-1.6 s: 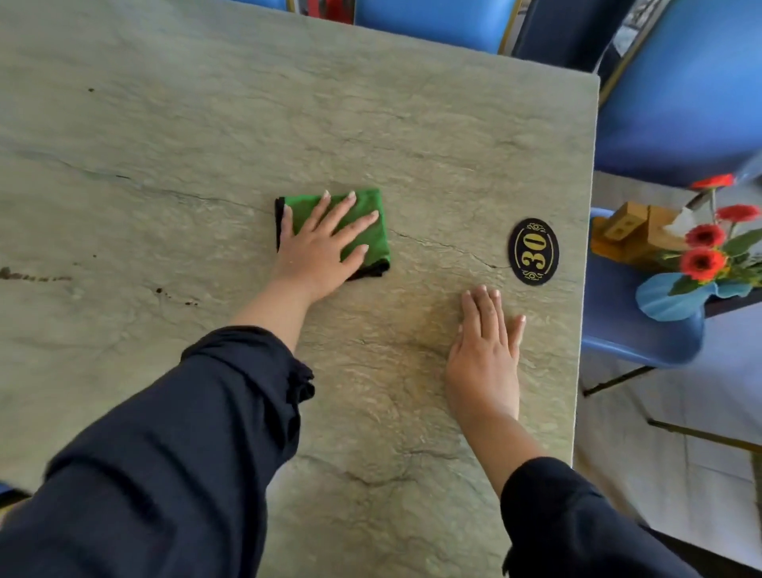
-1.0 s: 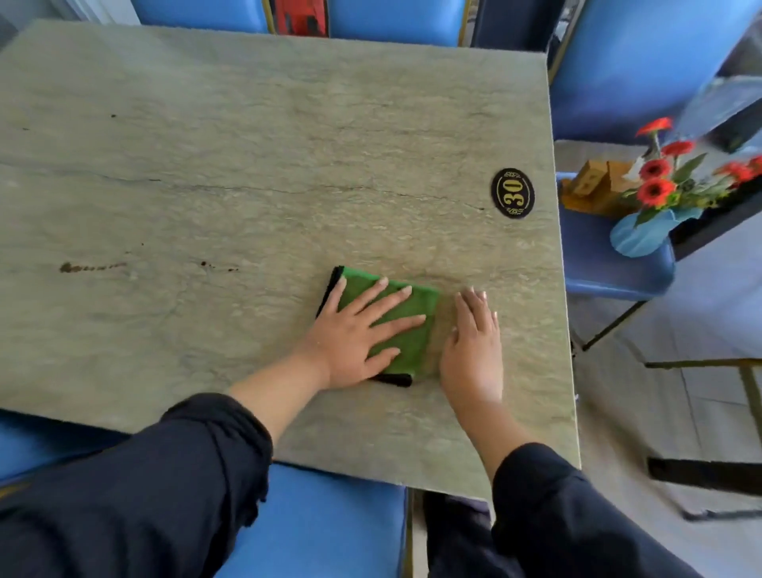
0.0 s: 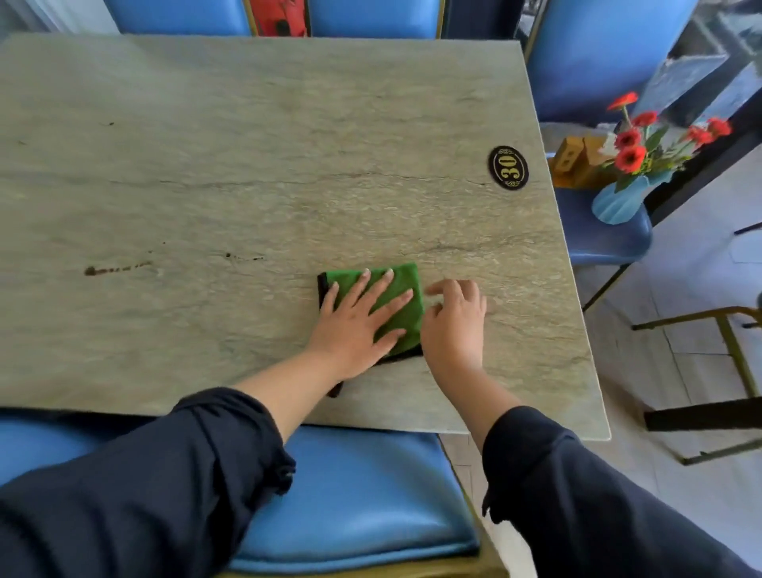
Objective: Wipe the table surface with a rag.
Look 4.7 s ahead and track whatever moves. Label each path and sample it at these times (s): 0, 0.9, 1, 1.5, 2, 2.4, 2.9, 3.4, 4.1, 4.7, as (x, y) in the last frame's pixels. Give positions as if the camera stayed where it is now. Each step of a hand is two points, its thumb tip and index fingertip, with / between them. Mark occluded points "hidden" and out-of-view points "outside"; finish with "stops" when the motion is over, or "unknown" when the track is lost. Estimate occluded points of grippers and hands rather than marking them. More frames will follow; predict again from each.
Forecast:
green rag with black trim: (371, 315) (296, 289) (325, 254) (306, 248) (283, 298) (179, 331) (199, 258) (189, 243) (131, 292) (121, 272)
left hand: (401, 324)/(409, 286) (182, 277)/(188, 256) (184, 275)/(189, 255) (191, 289)/(187, 252) (127, 290)/(151, 263) (126, 296)/(148, 269) (77, 261)/(103, 244) (37, 265)/(68, 242) (45, 269)/(68, 246) (43, 260)/(71, 239)
right hand: (444, 306)/(432, 284) (270, 299)/(272, 262) (295, 250)/(313, 218) (275, 244)/(294, 214) (253, 286)/(280, 254) (154, 310)/(193, 283) (167, 239)/(206, 218) (157, 232)/(187, 205) (98, 284)/(131, 249) (87, 273)/(106, 237)

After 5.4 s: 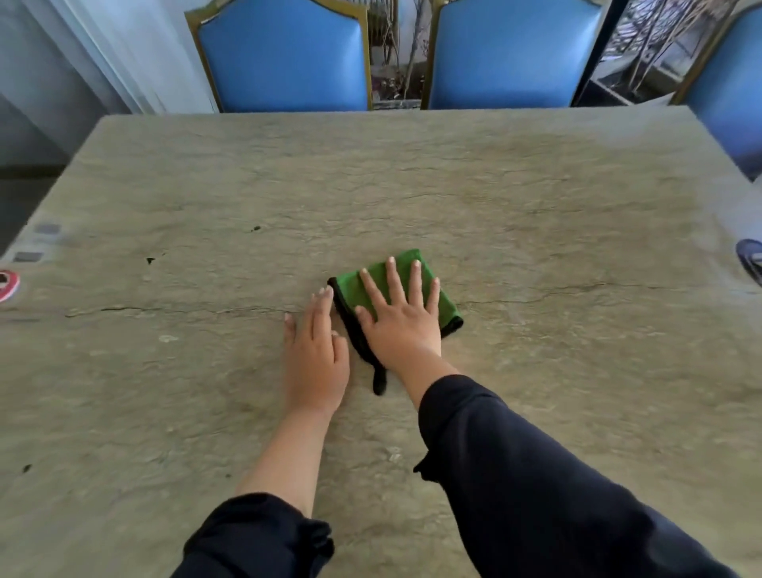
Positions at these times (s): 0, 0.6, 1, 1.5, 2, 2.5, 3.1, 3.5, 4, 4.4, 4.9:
green rag with black trim: (395, 301) (451, 287) (440, 222) (364, 222) (279, 254) (276, 350) (205, 502) outside (161, 536) (132, 422) (207, 325)
left hand: (327, 331)/(326, 292) (501, 296)/(475, 254) (481, 230)/(473, 201) (404, 226)/(392, 198) (321, 256)/(306, 228) (316, 363)/(312, 318) (228, 541)/(249, 475) outside/(309, 568) (205, 577)/(220, 499) (159, 460)/(181, 402) (234, 353)/(251, 309)
right hand: (358, 303)/(366, 266) (535, 333)/(550, 301) (507, 308)/(533, 272) (464, 280)/(486, 247) (406, 297)/(432, 269) (404, 417)/(412, 368) (382, 539)/(404, 481) (379, 534)/(403, 472) (292, 548)/(336, 479) (256, 498)/(311, 482) (253, 480)/(305, 467)

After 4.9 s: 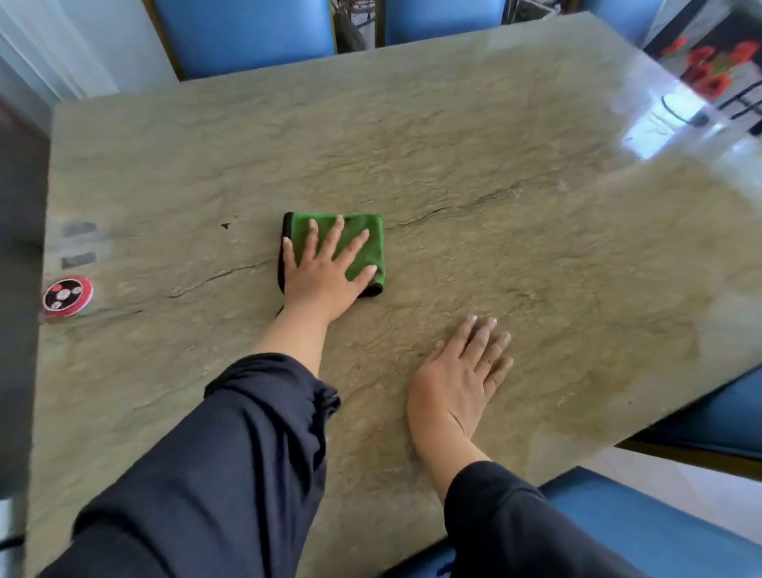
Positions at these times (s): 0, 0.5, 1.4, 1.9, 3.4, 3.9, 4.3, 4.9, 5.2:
green rag with black trim: (333, 254) (342, 254) (328, 219) (323, 191) (189, 165) (216, 207) (275, 249) (223, 318) (138, 317)
left hand: (374, 265)/(365, 229) (379, 267)/(375, 230) (200, 264)/(167, 235) (192, 237)/(172, 209) (155, 221)/(129, 189) (133, 210)/(136, 198) (143, 305)/(135, 285) (275, 312)/(255, 273) (187, 315)/(166, 279)
right hand: (450, 343)/(485, 317) (448, 340)/(483, 313) (289, 222)/(305, 191) (286, 191)/(298, 165) (159, 182)/(148, 157) (180, 223)/(176, 192) (239, 263)/(241, 228) (309, 326)/(325, 286) (313, 326)/(326, 287)

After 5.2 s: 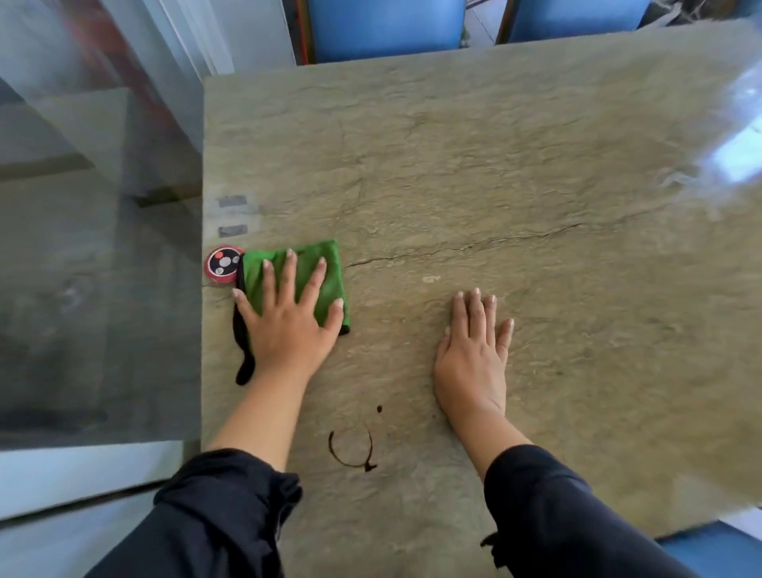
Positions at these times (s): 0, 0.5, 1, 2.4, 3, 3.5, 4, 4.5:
green rag with black trim: (293, 293) (303, 343) (331, 356) (344, 568) (414, 535) (487, 493) (553, 450) (544, 502)
left hand: (337, 299)/(317, 260) (347, 341)/(339, 302) (378, 355)/(366, 313) (401, 567)/(383, 500) (467, 571)/(464, 499) (527, 549)/(538, 485) (595, 466)/(593, 412) (457, 397)/(449, 362)
right hand: (453, 328)/(468, 290) (466, 389)/(467, 347) (487, 392)/(472, 346) (500, 437)/(463, 373) (503, 423)/(463, 372) (609, 397)/(573, 348) (635, 390)/(603, 366) (536, 563)/(487, 487)

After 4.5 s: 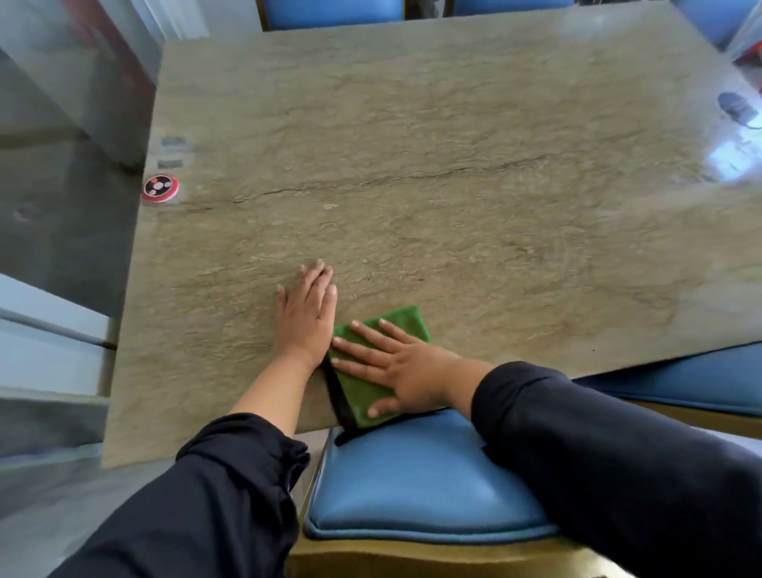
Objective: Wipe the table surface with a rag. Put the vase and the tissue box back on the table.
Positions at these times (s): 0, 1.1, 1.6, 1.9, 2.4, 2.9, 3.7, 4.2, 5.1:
green rag with black trim: (381, 365) (544, 333) (611, 347) (623, 311) (599, 385) (700, 328) outside outside outside
left hand: (326, 288)/(328, 266) (491, 286)/(485, 264) (493, 295)/(487, 262) (533, 306)/(532, 274) (533, 305)/(533, 272) (619, 277)/(626, 292) outside outside outside
right hand: (367, 406)/(337, 352) (515, 355)/(502, 307) (566, 356)/(579, 310) (568, 312)/(594, 273) (637, 417)/(575, 377) (716, 311)/(701, 282) outside outside outside

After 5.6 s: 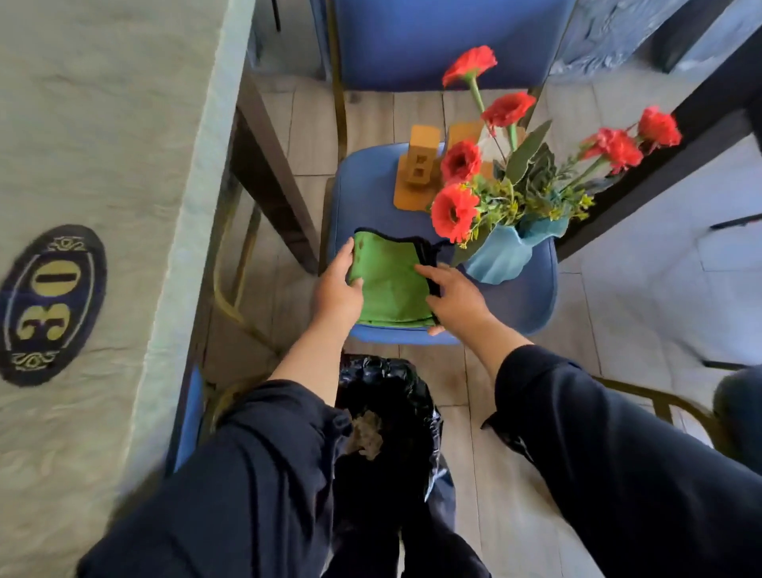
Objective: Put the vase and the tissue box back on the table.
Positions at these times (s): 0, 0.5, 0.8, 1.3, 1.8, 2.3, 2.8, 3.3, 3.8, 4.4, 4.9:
blue vase with red flowers: (505, 245) (505, 245) (514, 243) (538, 231) hidden hidden hidden hidden outside outside outside
left hand: (358, 279)/(351, 239) (424, 271)/(431, 247) (476, 285)/(474, 244) (465, 282)/(463, 226) unknown
right hand: (436, 298)/(418, 263) (500, 270)/(540, 255) (493, 276)/(523, 247) (506, 278)/(556, 220) unknown

